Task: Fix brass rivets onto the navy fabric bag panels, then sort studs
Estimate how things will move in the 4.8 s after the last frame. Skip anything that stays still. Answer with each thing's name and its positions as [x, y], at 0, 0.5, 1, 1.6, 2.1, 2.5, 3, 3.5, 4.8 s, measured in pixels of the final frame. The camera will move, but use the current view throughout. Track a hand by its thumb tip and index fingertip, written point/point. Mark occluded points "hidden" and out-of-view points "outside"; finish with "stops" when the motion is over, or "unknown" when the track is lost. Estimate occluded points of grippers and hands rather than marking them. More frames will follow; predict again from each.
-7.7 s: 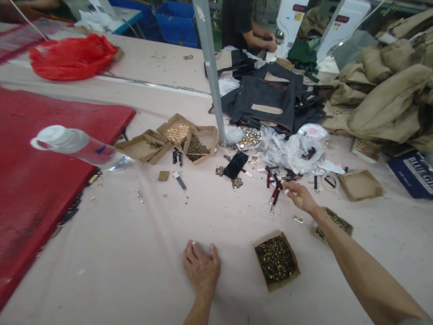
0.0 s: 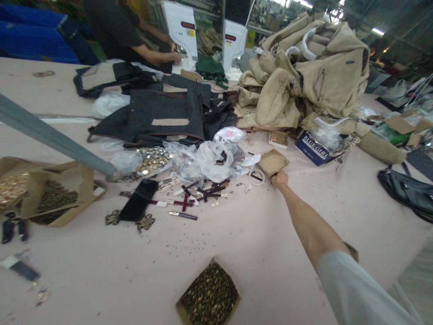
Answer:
small thin metal tool: hidden hidden [253, 204] [197, 267] [166, 244] [144, 235] [96, 278] outside hidden
right hand: [276, 177]/[278, 175] [297, 215]/[298, 216] [253, 213]/[253, 211] [208, 266]/[209, 261] [171, 256]/[173, 250] [150, 251]/[154, 247] [98, 297]/[108, 289] outside unknown

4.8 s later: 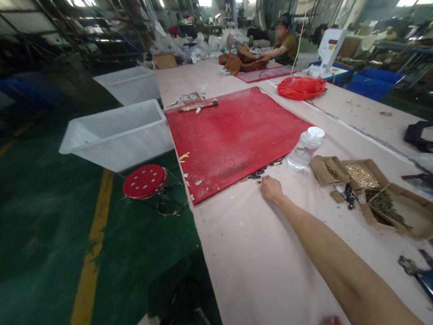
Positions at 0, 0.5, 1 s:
small thin metal tool: [260, 181] [258, 188] [255, 194]
right hand: [267, 184]/[268, 183] [257, 183]/[258, 182] [267, 194]/[269, 194]

